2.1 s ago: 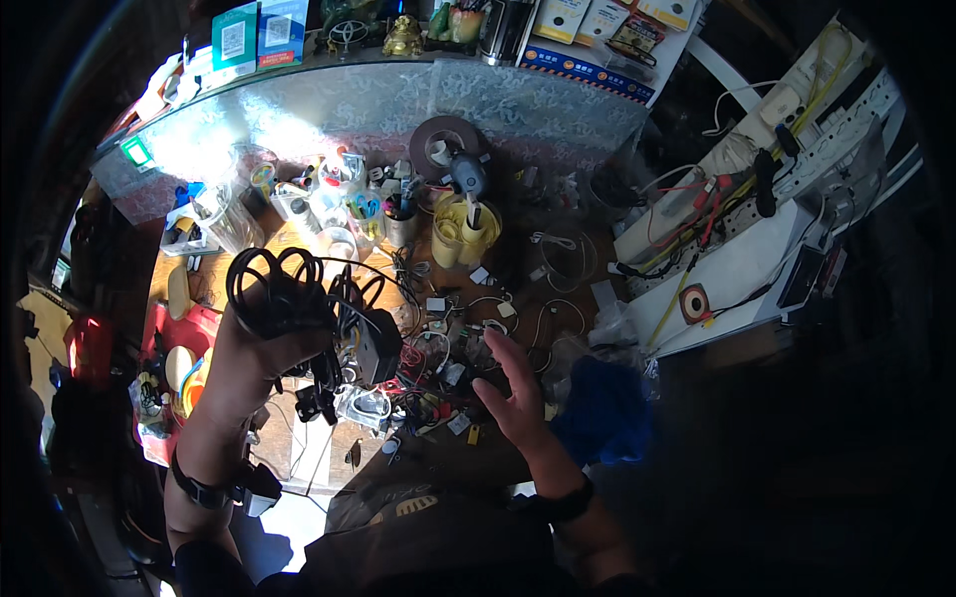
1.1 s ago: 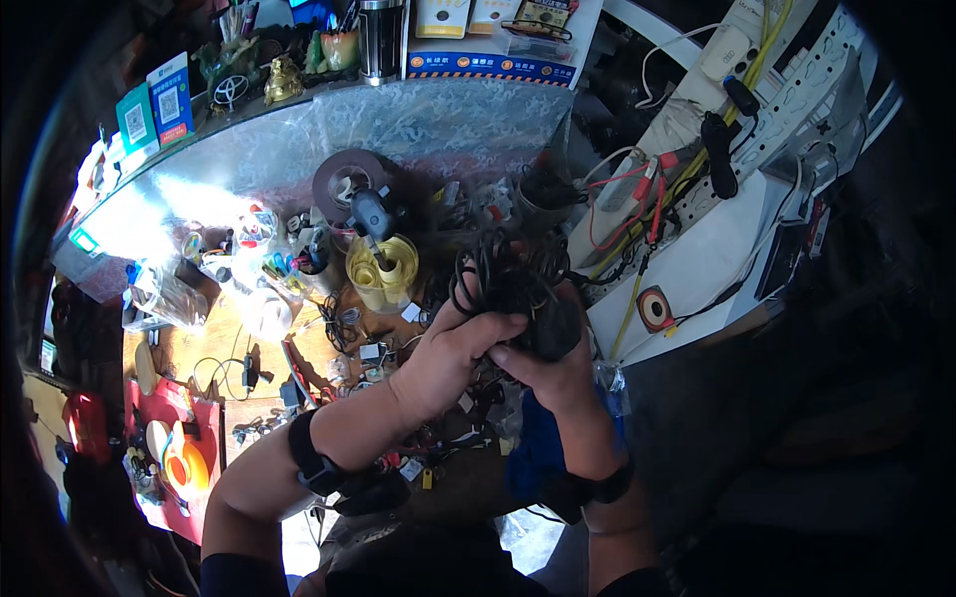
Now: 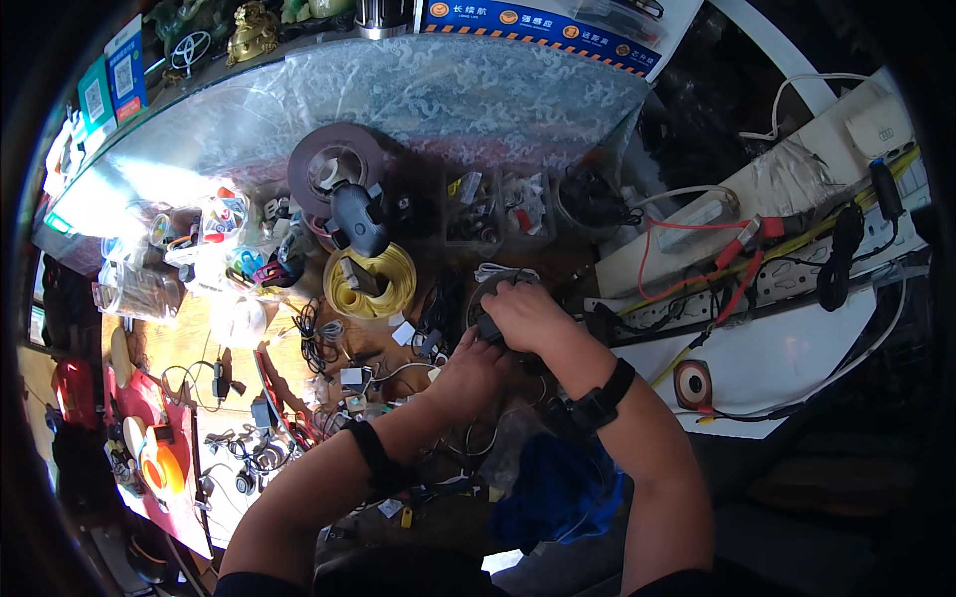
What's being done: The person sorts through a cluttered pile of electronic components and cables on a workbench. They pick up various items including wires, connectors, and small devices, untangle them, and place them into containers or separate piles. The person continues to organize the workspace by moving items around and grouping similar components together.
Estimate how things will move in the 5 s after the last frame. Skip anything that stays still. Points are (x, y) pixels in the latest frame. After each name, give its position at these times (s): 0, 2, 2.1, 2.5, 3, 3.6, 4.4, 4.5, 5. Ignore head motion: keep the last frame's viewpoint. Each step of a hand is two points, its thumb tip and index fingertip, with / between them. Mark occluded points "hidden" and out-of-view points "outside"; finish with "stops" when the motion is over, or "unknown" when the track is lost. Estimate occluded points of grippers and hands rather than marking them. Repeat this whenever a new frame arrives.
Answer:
black power adapter with bundled cables: (496, 324) (521, 313) stops
thin black cable with chunky plug: hidden hidden hidden (620, 255) (562, 403) (610, 541) (284, 548) (260, 555) (144, 570)
left hand: (496, 386)/(511, 360) (509, 303)/(523, 294) (509, 300)/(521, 291) (437, 291)/(458, 285) (492, 472)/(543, 488) (544, 537)/(578, 538) (230, 573)/(241, 576) (214, 575)/(222, 576) (128, 578)/(127, 570)
right hand: (505, 316)/(498, 307) (549, 283)/(542, 268) (547, 283)/(539, 268) (618, 256)/(608, 247) (581, 399)/(596, 372) (645, 559)/(607, 562) outside/(360, 596) outside (373, 539)/(361, 526)

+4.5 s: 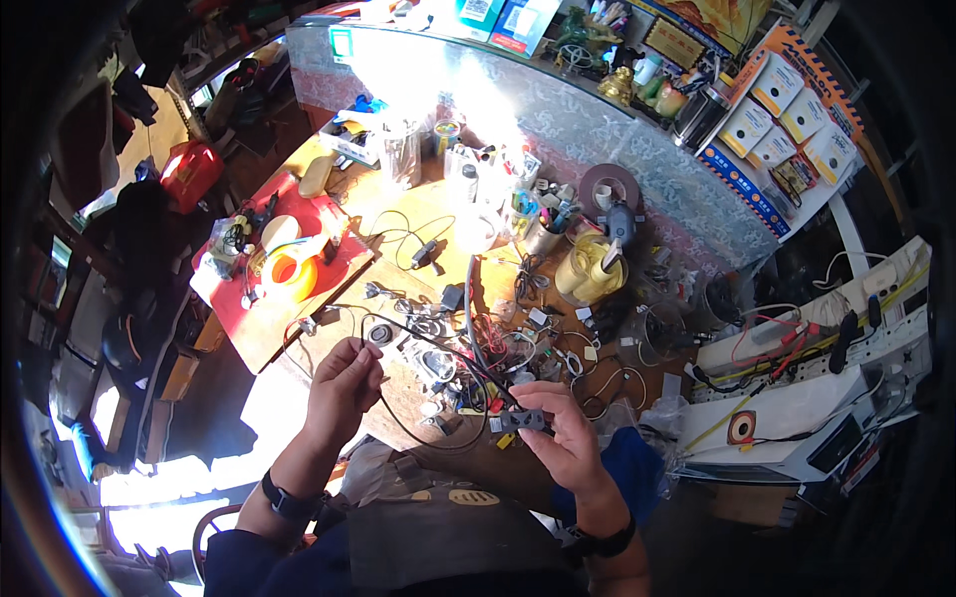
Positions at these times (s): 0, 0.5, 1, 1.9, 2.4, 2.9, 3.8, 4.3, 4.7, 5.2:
thin black cable with chunky plug: (448, 358) (185, 300) (300, 325) (320, 317) stops
thick coil of black cable: (611, 313) (611, 313) (611, 313) (611, 313) (613, 314) (624, 342) (572, 378) (705, 326) (696, 316) (678, 335)
left hand: (364, 350)/(375, 355) (177, 293)/(187, 288) (274, 318)/(274, 319) (283, 323)/(279, 310) (363, 374)/(368, 368) (376, 375)/(380, 371) (578, 382)/(569, 371) (635, 364)/(643, 342) (644, 370)/(662, 338) (646, 367)/(649, 364)
right hand: (527, 431)/(527, 400) (505, 423)/(497, 410) (530, 447)/(527, 437) (606, 373)/(608, 369) (595, 314)/(620, 318) (638, 351)/(631, 337) (548, 414)/(571, 378) (697, 360)/(710, 325) (706, 347)/(698, 319) (700, 350)/(688, 335)

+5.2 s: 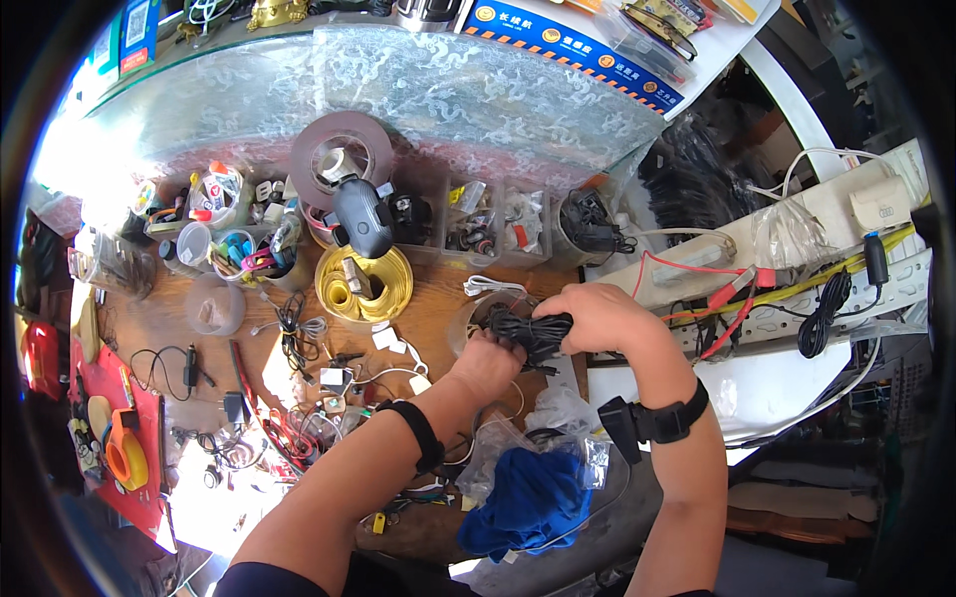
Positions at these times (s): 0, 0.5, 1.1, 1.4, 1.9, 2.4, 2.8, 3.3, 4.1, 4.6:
thick coil of black cable: (529, 333) (494, 317) (520, 335) (498, 354) stops
clear round plastic tub: (490, 331) (480, 331) (507, 342) (484, 358) stops
small white cable bundle: (493, 287) (493, 287) (493, 287) (479, 285) (460, 265) (506, 332) (478, 353) (420, 373) stops
small black cable bundle: (293, 331) (293, 331) (293, 331) (293, 331) (293, 331) (293, 331) (293, 331) (292, 329) (287, 355) (237, 491)
left hand: (506, 366)/(510, 358) (509, 375)/(516, 355) (511, 391)/(528, 360) (444, 417)/(454, 386) (234, 477)/(234, 466) (253, 496)/(250, 483) (264, 513)/(261, 502) (275, 513)/(271, 500) (274, 515)/(271, 500) (244, 484)/(254, 474)
right hand: (572, 343)/(547, 321) (502, 322)/(493, 302) (534, 319)/(539, 304) (490, 305)/(497, 299) (481, 291)/(478, 280) (515, 349)/(509, 326) (515, 359)/(515, 333) (298, 352)/(315, 336) (303, 376)/(312, 350) (275, 506)/(262, 486)

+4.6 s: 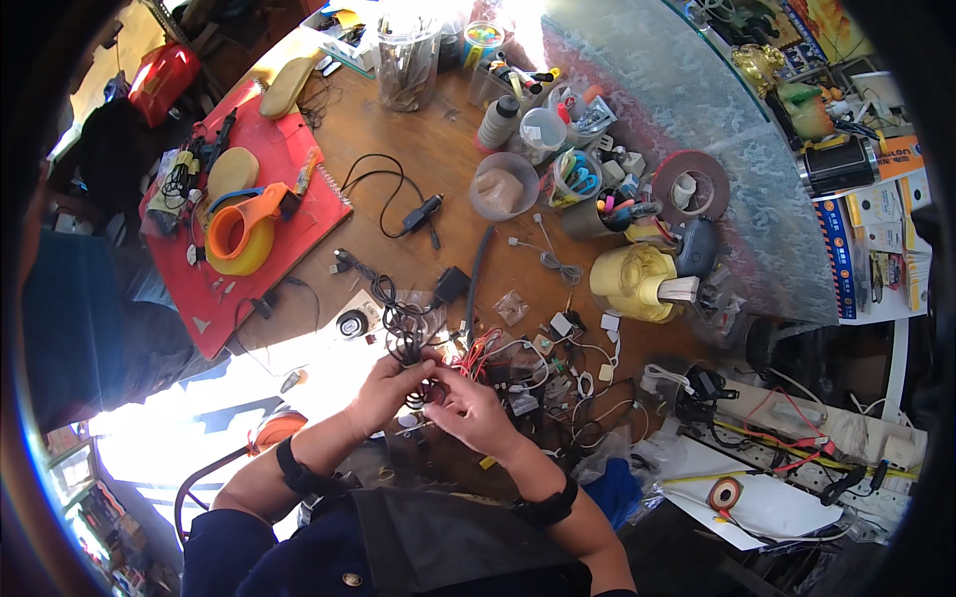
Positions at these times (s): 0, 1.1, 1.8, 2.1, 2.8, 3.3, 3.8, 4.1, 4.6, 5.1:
small black cable bundle: (415, 366) (361, 367) (367, 361) (367, 359) (369, 361) (357, 354) (349, 352) (354, 359) (350, 349) (379, 320)
grey phone cable bundle: (562, 269) (629, 390) (693, 375) (691, 372) (686, 372) (705, 354) hidden hidden hidden hidden
black cable with car charger plug: hidden hidden hidden hidden hidden hidden hidden (529, 404) (542, 417) (591, 442)
left hand: (427, 364)/(438, 358) (370, 372)/(360, 391) (375, 372)/(364, 388) (375, 371)/(362, 390) (376, 373)/(368, 388) (366, 371)/(358, 383) (354, 374)/(351, 375) (360, 377)/(357, 379) (356, 369)/(353, 370) (375, 350)/(368, 324)
right hand: (439, 400)/(436, 373) (639, 398)/(629, 381) (690, 376)/(694, 372) (690, 374)/(693, 372) (679, 376)/(683, 372) (680, 369)/(697, 361) (525, 468)/(542, 454) (511, 414)/(523, 400) (537, 434)/(555, 426) (578, 464)/(583, 438)

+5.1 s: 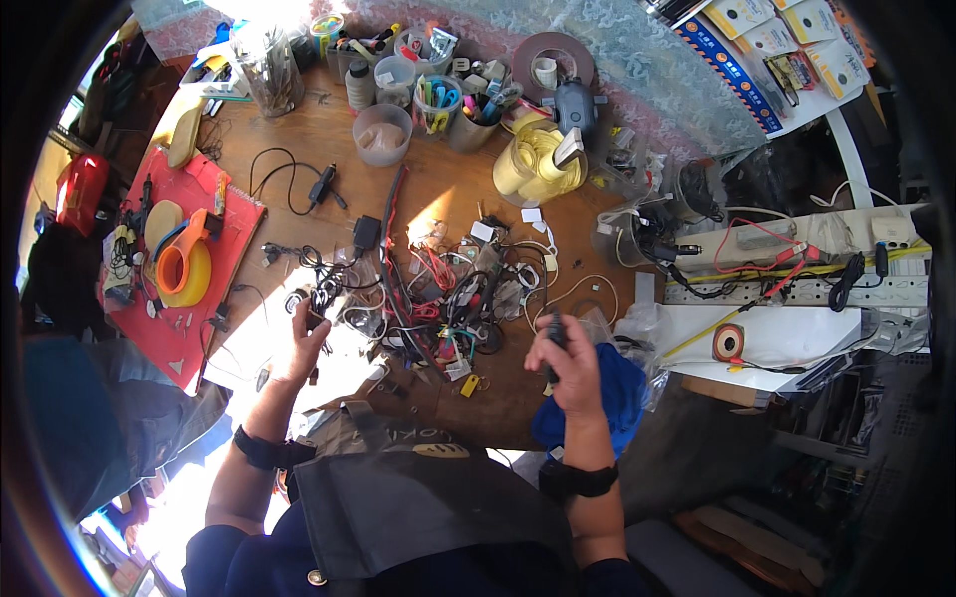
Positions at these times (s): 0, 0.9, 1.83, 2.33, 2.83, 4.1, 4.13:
small black cable bundle: (321, 296) hidden hidden hidden hidden (351, 288) (347, 289)
black cable with car charger plug: (547, 321) (617, 207) (461, 249) (439, 247) (259, 327) hidden hidden
left hand: (327, 324)/(314, 305) (472, 303)/(485, 333) (354, 258)/(384, 287) (384, 331)/(408, 337) (275, 350)/(263, 338) (347, 322)/(340, 280) (342, 320)/(334, 280)
right hand: (542, 346)/(538, 321) (731, 406)/(707, 365) (528, 365)/(526, 342) (541, 358)/(520, 313) (454, 371)/(438, 354) (483, 359)/(486, 359) (492, 349)/(495, 351)

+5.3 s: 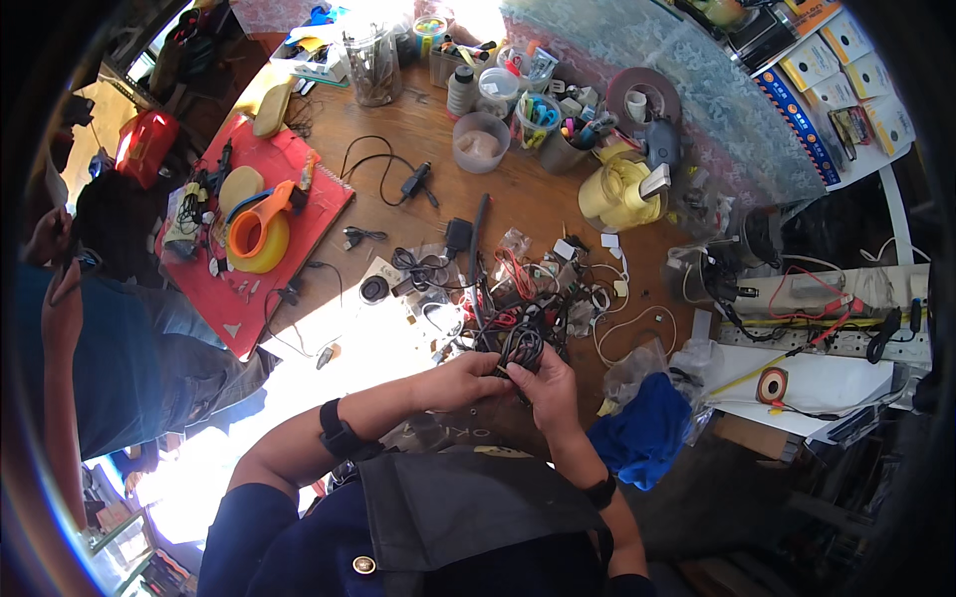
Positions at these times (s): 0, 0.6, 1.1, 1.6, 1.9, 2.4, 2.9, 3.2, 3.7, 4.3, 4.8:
small black cable bundle: (520, 348) (493, 412) (483, 424) (490, 419) (477, 418) (397, 339) (389, 340) (396, 343) (392, 347) (373, 337) (400, 334)
long black tube: (475, 276) (475, 276) (475, 276) (475, 276) (475, 276) (475, 276) (532, 289) (545, 294) (532, 270) stops
small red wire coil: hidden hidden hidden hidden hidden hidden (516, 355) (516, 355) (516, 355) (504, 326) (544, 271)
left hand: (513, 386)/(515, 390) (491, 441)/(473, 425) (485, 446)/(467, 431) (475, 430)/(468, 424) (473, 430)/(462, 424) (395, 350)/(386, 371) (391, 354)/(381, 373) (398, 358)/(388, 375) (397, 365)/(385, 377) (379, 356)/(370, 369) (405, 352)/(391, 364)
right hand: (509, 369)/(513, 350) (502, 417)/(507, 413) (482, 427)/(488, 421) (475, 422)/(489, 398) (470, 422)/(475, 407) (525, 370)/(530, 366) (569, 372)/(565, 369) (586, 376)/(571, 376) (571, 367)/(580, 355) (498, 327)/(501, 318) (531, 280)/(543, 271)

